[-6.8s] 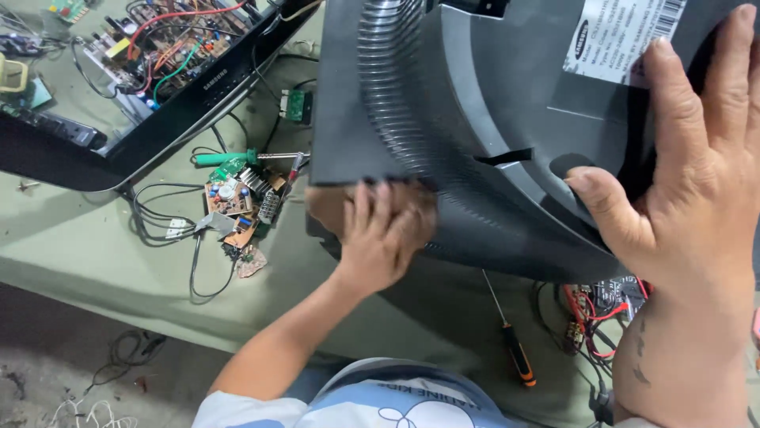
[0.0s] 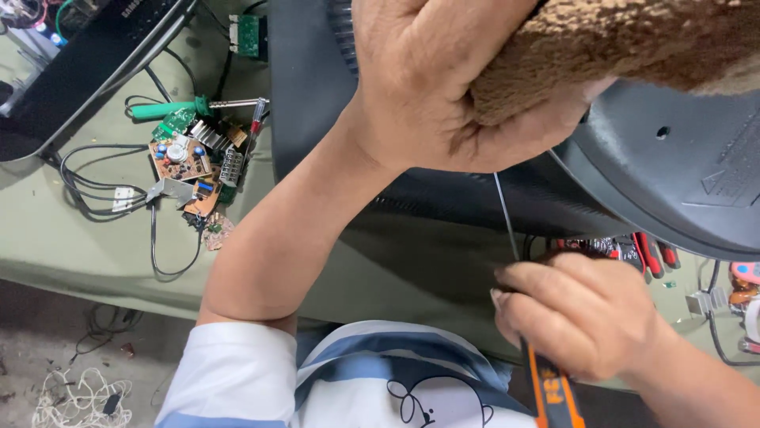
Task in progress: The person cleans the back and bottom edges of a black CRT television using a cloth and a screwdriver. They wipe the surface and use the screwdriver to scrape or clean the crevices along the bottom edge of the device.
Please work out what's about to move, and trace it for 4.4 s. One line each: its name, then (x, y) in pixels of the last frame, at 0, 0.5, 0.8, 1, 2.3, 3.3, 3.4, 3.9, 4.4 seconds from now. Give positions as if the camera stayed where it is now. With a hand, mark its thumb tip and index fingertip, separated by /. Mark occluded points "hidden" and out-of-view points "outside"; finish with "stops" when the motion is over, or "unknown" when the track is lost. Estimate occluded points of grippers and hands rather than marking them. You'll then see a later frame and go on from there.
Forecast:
brown cleaning cloth: (617, 50) (608, 53) (526, 53) (280, 48) (478, 246) (738, 257) (737, 257) (706, 255) (676, 250)
orange and black screwdriver: (534, 333) (557, 333) (515, 342) (523, 335) (547, 344) (634, 379) (612, 360) (499, 352) (527, 289)
left hand: (590, 84)/outside (578, 68)/outside outside (267, 29)/outside (462, 262)/(477, 242) outside outside (707, 275)/(699, 172) (665, 271)/(673, 169)
right hand: (504, 311)/(514, 305) (524, 299)/(533, 305) (491, 327)/(498, 325) (501, 319)/(503, 317) (527, 337)/(532, 328) (616, 375)/(594, 347) (577, 346)/(595, 337) (495, 370)/(491, 347) (527, 296)/(521, 271)

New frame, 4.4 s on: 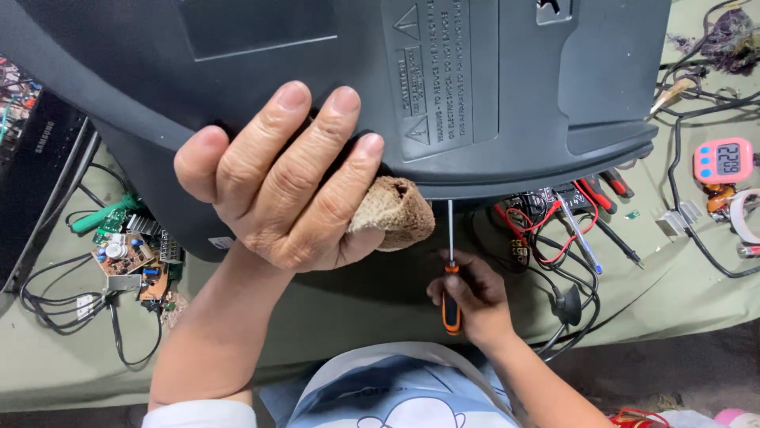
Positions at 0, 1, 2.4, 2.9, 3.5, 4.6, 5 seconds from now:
orange and black screwdriver: (451, 273) (429, 269) (431, 268) (438, 267) (442, 264) (439, 256) (439, 258)
left hand: (370, 241)/(375, 140) (335, 204)/(373, 144) (366, 235)/(373, 147) (365, 231)/(372, 148) (364, 237)/(372, 147) (366, 226)/(372, 148) (365, 223)/(371, 147)
right hand: (450, 280)/(443, 257) (436, 274)/(425, 250) (436, 269)/(430, 254) (443, 268)/(437, 252) (444, 267)/(440, 252) stops

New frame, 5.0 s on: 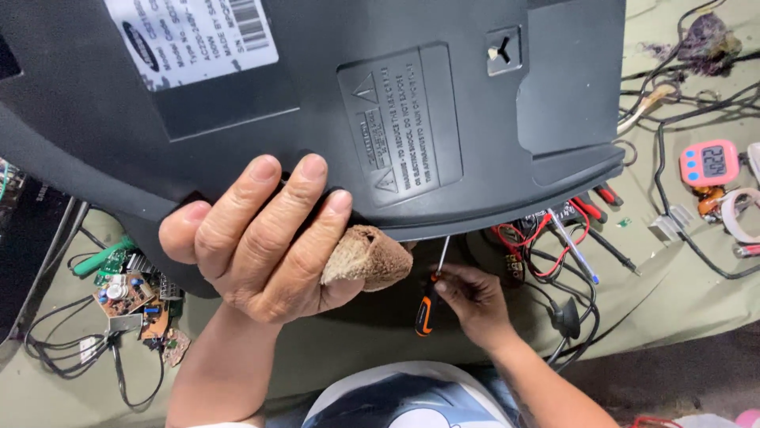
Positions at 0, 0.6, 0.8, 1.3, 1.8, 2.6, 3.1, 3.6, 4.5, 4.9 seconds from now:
orange and black screwdriver: (435, 281) (439, 281) (437, 285) (458, 286) (450, 288) (448, 282) (446, 273) (449, 272) (449, 286) (449, 279)
right hand: (437, 285)/(432, 271) (441, 285)/(435, 270) (444, 287)/(433, 271) (464, 288)/(453, 275) (452, 293)/(446, 276) (448, 287)/(447, 273) stops

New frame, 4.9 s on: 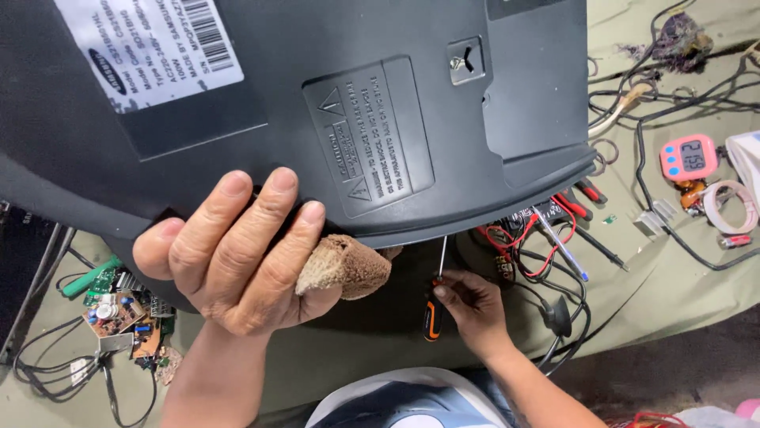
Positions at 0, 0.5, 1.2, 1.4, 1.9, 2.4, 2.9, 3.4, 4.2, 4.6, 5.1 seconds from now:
orange and black screwdriver: (438, 284) (438, 282) (442, 277) (440, 289) (439, 282) (441, 277) (442, 275) (447, 285) (448, 279) (447, 277) (449, 273)

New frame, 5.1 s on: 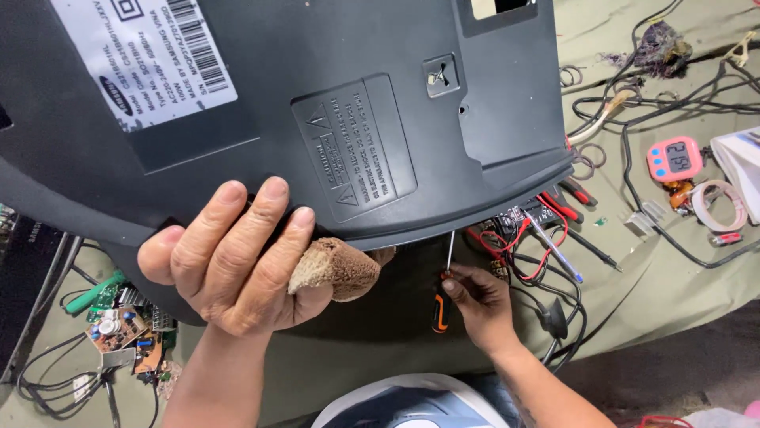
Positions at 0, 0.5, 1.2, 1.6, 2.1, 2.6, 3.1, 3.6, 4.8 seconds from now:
brown cleaning cloth: (336, 269) (334, 270) (333, 272) (333, 274) (331, 271) (334, 270) (335, 272) (335, 273) (361, 329)
orange and black screwdriver: (445, 278) (445, 280) (434, 296) (420, 311) (416, 294) (411, 296) (406, 302) (399, 306) (438, 316)
left hand: (304, 280)/(311, 218) (309, 287)/(311, 219) (304, 284)/(310, 220) (302, 289)/(313, 219) (304, 296)/(313, 218) (301, 289)/(313, 219) (307, 297)/(314, 218) (309, 298)/(314, 218) (336, 345)/(352, 313)
right hand: (446, 285)/(446, 271) (445, 285)/(445, 272) (437, 296)/(434, 284) (422, 313)/(418, 298) (417, 300)/(415, 287) (412, 301)/(410, 286) (407, 310)/(404, 293) (401, 310)/(399, 295) (429, 324)/(433, 309)

